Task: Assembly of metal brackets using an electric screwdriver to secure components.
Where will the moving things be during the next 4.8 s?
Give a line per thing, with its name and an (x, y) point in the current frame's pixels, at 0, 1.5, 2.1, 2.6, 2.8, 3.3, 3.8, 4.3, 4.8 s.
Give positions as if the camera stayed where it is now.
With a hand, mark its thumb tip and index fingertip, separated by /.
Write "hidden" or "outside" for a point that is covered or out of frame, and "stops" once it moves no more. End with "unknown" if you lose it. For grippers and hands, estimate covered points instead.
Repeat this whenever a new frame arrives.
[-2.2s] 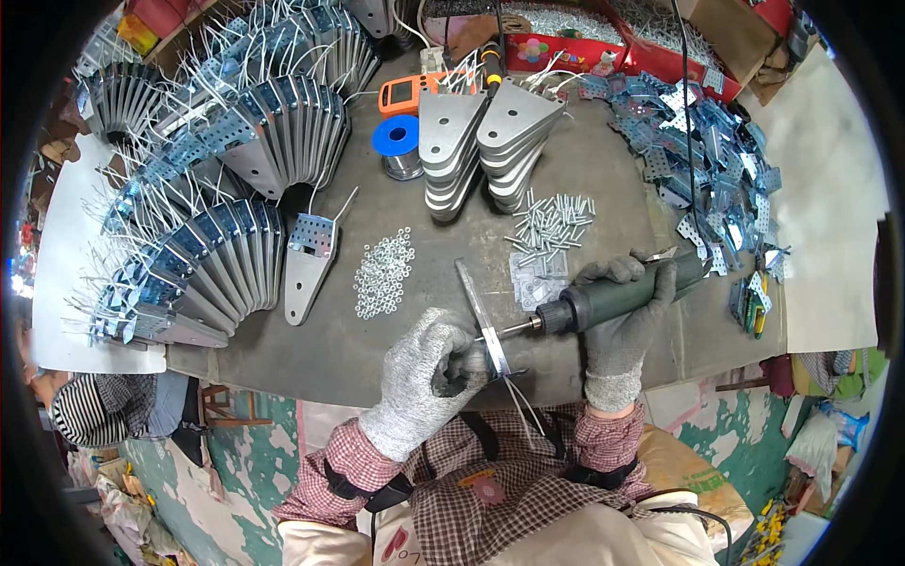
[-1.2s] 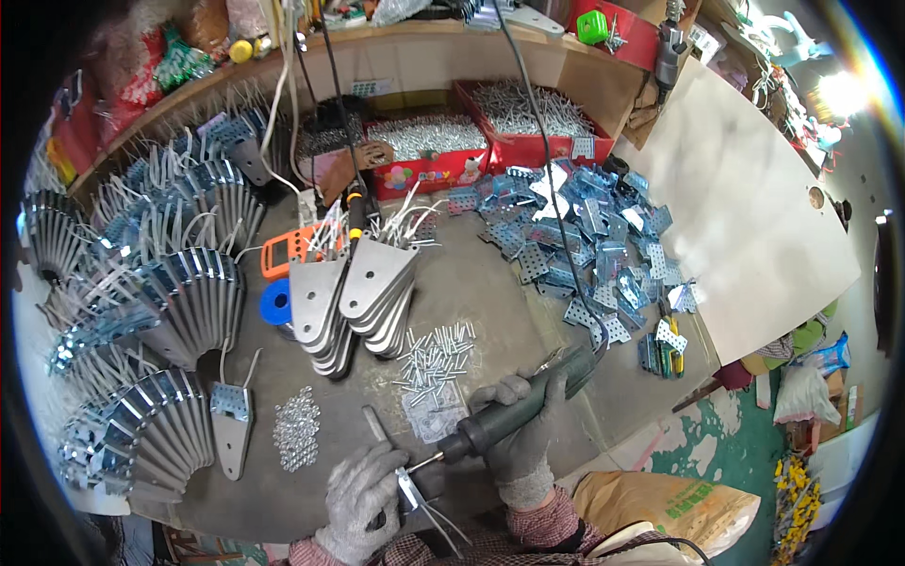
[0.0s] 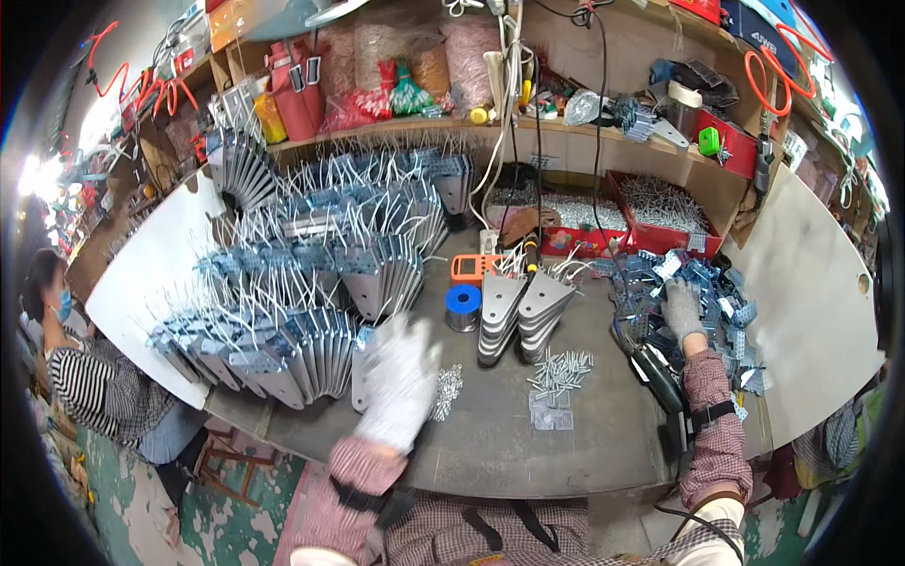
gray triangular bracket with wires: (501, 296) (525, 439) (527, 439) (529, 439) (527, 437) (529, 439) (532, 438) (531, 439) (593, 429)
blue perforated metal plate: hidden (699, 317) (553, 442) (559, 439) (556, 438) (549, 445) (561, 437) (558, 423) hidden
left hand: (435, 349)/(423, 324) (539, 473)/(539, 408) (541, 476)/(542, 407) (543, 475)/(544, 410) (542, 472)/(540, 408) (544, 471)/(535, 414) (546, 472)/(555, 409) (545, 467)/(554, 406) (579, 479)/(581, 452)
right hand: (669, 302)/(669, 289) (698, 309)/(706, 309) (567, 436)/(575, 421) (586, 388)/(580, 372) (586, 386)/(580, 367) (544, 431)/(540, 411) (583, 396)/(582, 370) (557, 461)/(542, 445) (565, 487)/(571, 458)

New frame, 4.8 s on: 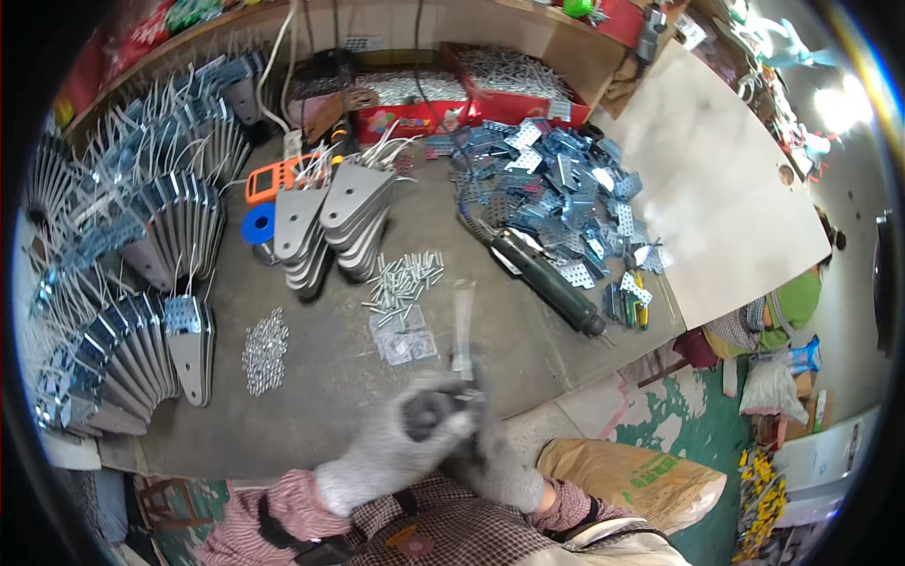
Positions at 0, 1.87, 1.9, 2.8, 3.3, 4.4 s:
dark green electric screwdriver: (546, 282) (546, 282) (546, 282) (546, 282) (546, 282) (485, 343)
gray triangular bracket with wires: (464, 354) (400, 407) (394, 405) (390, 402) (378, 401) (378, 403)
left hand: (464, 426)/(458, 386) (363, 379)/(348, 335) (356, 376)/(339, 332) (352, 372)/(340, 335) (408, 440)/(360, 378) (404, 450)/(359, 386)
right hand: (455, 428)/(450, 392) (418, 418)/(396, 352) (412, 423)/(390, 355) (405, 421)/(390, 361) (548, 303)/(559, 260) (538, 306)/(516, 300)

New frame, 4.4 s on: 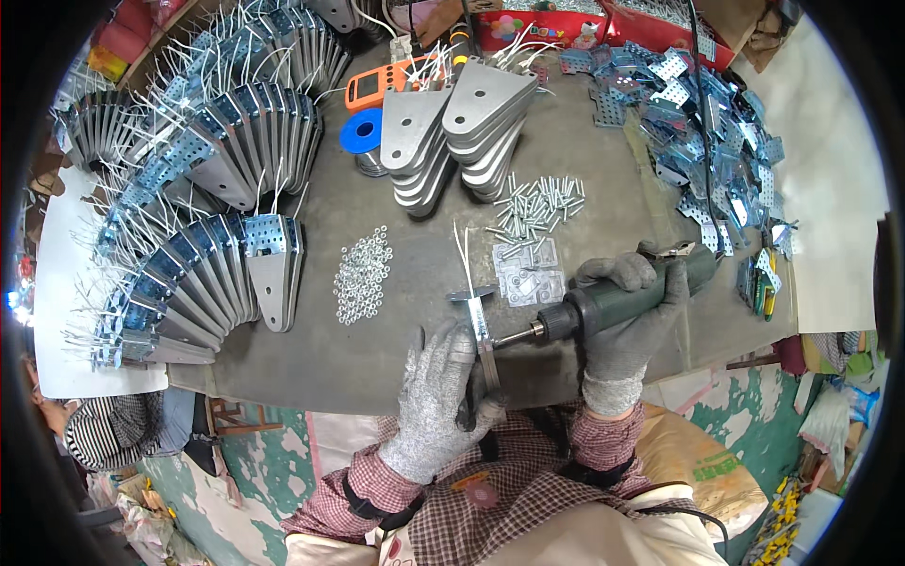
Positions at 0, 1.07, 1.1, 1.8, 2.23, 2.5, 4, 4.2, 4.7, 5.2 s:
dark green electric screwdriver: (619, 299) (619, 293) (621, 294) (618, 291) (617, 293) (615, 295) (624, 285) (622, 284) (616, 281) (614, 299)
gray triangular bracket with wires: (484, 347) (492, 355) (494, 355) (493, 353) (491, 356) (491, 355) (482, 358) (481, 358) (477, 323) (443, 321)
blue perforated metal plate: (481, 317) (492, 312) (493, 313) (491, 309) (489, 314) (485, 316) (478, 319) (476, 320) (492, 357) (489, 361)
blue perforated metal plate: (471, 317) (477, 313) (479, 314) (477, 310) (477, 315) (475, 317) (461, 322) (461, 323) (473, 359) (439, 367)
left hand: (501, 402)/(465, 326) (411, 305)/(405, 244) (410, 312)/(402, 249) (403, 270)/(396, 253) (480, 354)/(463, 346) (495, 358)/(467, 346) (466, 367)/(447, 336) (472, 375)/(455, 343) (426, 349)/(439, 326) (396, 278)/(388, 259)
right hand: (681, 267)/(660, 254) (674, 259)/(650, 233) (674, 258)/(650, 234) (670, 258)/(649, 234) (674, 257)/(652, 244) (669, 257)/(650, 255) (662, 256)/(637, 234) (660, 254)/(634, 238) (669, 251)/(635, 222) (668, 285)/(621, 231)

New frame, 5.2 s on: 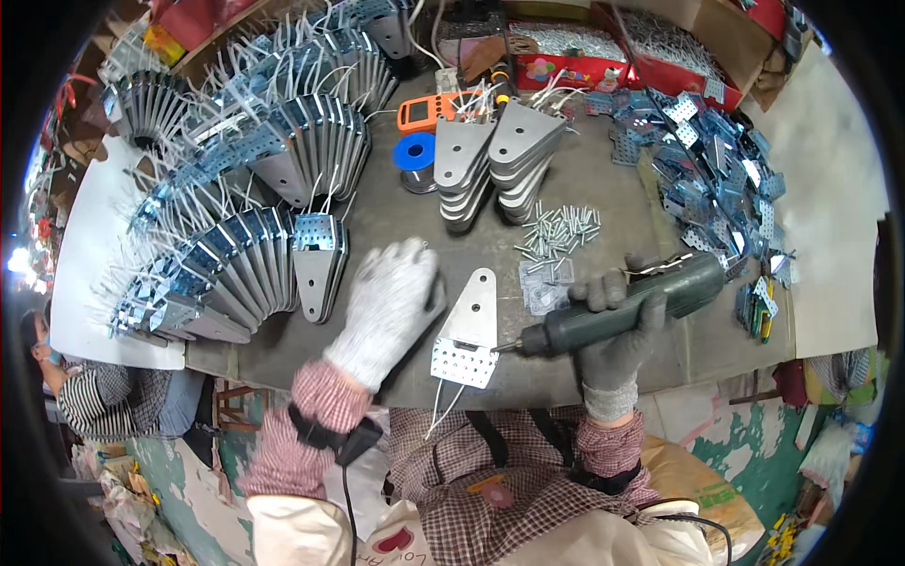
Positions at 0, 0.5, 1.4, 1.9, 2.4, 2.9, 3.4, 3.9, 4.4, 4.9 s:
dark green electric screwdriver: (619, 313) (625, 310) (628, 309) (628, 311) (627, 306) (636, 304) (683, 267) (699, 272) stops
gray triangular bracket with wires: (471, 323) (496, 331) (504, 325) (505, 326) (501, 325) (507, 331) (457, 342) (306, 269) stops
gray triangular bracket with wires: (522, 133) (522, 133) (522, 133) (522, 133) (522, 133) (522, 133) (522, 133) (522, 133) (534, 130) (513, 340)
blue perforated metal plate: (464, 364) (491, 366) (512, 360) (514, 360) (507, 360) (502, 365) hidden hidden hidden hidden
left hand: (428, 285)/(423, 268) (473, 348)/(466, 339) (508, 357)/(494, 348) (510, 359)/(504, 345) (496, 357)/(502, 343) (492, 359)/(497, 344) (467, 367)/(463, 323) (335, 289)/(300, 272) (566, 137)/(522, 105) (527, 384)/(530, 296)
right hand: (666, 298)/(628, 254) (686, 290)/(659, 256) (683, 285)/(661, 280) (679, 284)/(660, 277) (675, 280)/(653, 279) (669, 289)/(645, 265) (706, 286)/(715, 247) (731, 269)/(736, 243) (643, 278)/(649, 263) (639, 278)/(639, 254)

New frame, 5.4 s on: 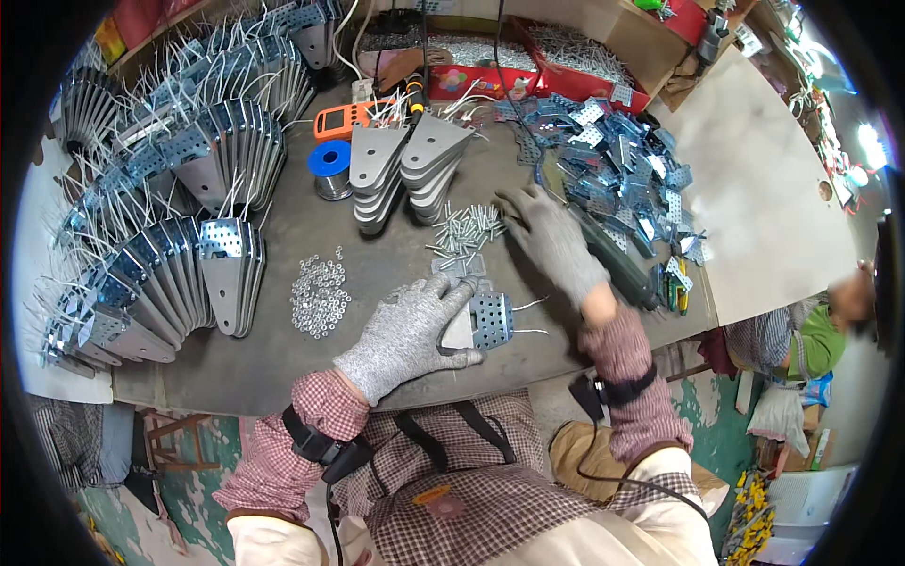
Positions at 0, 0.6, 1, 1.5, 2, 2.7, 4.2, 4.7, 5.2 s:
gray triangular bracket with wires: (455, 325) (459, 325) (459, 330) (462, 325) (462, 328) (576, 332) (545, 309) (571, 305) (563, 306)
blue perforated metal plate: (491, 320) (494, 319) (489, 327) (496, 316) (496, 307) hidden (556, 283) hidden hidden
blue perforated metal plate: hidden hidden hidden hidden hidden hidden (450, 325) (586, 53) outside
left hand: (478, 365)/(467, 285) (482, 364)/(468, 281) (480, 363)/(460, 284) (483, 360)/(481, 283) (481, 357)/(483, 282) (598, 310)/(584, 298) (435, 318)/(432, 296) (586, 35)/(602, 5) outside
right hand: (511, 218)/(509, 202) (500, 217)/(507, 209) (484, 300)/(477, 286) (518, 238)/(511, 212) (493, 361)/(481, 345) (553, 354)/(572, 313) (540, 335)/(564, 288) (560, 321)/(585, 287) (560, 310)/(579, 268)

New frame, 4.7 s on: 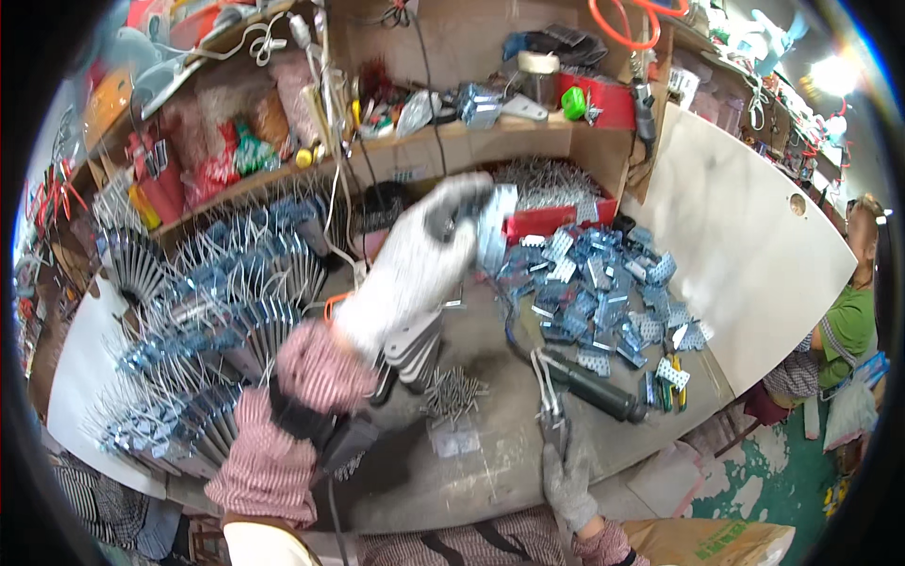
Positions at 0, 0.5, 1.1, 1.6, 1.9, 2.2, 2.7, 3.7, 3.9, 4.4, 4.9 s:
gray triangular bracket with wires: (556, 436) (543, 440) (546, 439) (554, 427) (482, 461) (446, 484) (438, 491) (432, 489) (432, 490) (469, 465) (543, 413)
blue perforated metal plate: hidden hidden hidden (562, 404) (479, 423) hidden hidden (430, 462) (429, 463) hidden hidden
blue perforated metal plate: (496, 226) (486, 157) (476, 101) (476, 101) (476, 101) (476, 101) (476, 101) (476, 101) (476, 101) (476, 101) hidden
blue perforated metal plate: hidden hidden hidden (473, 391) (421, 476) (424, 457) (415, 470) (416, 465) (417, 466) (460, 448) (490, 93)
left hand: (473, 229)/(487, 182) (466, 90)/(456, 80) (522, 278)/(510, 256) (465, 407)/(481, 369) (420, 481)/(429, 434) (418, 469)/(415, 429) (411, 475)/(410, 437) (457, 523)/(416, 472) (452, 523)/(413, 474) (444, 454)/(450, 430) (482, 66)/(483, 62)
right hand: (545, 453)/(567, 418) (536, 446)/(552, 406) (536, 451)/(551, 411) (547, 447)/(572, 408) (487, 469)/(488, 424) (452, 492)/(442, 449) (447, 500)/(433, 464) (604, 396)/(614, 363) (578, 409)/(587, 367) (467, 485)/(473, 439) (533, 422)/(557, 388)

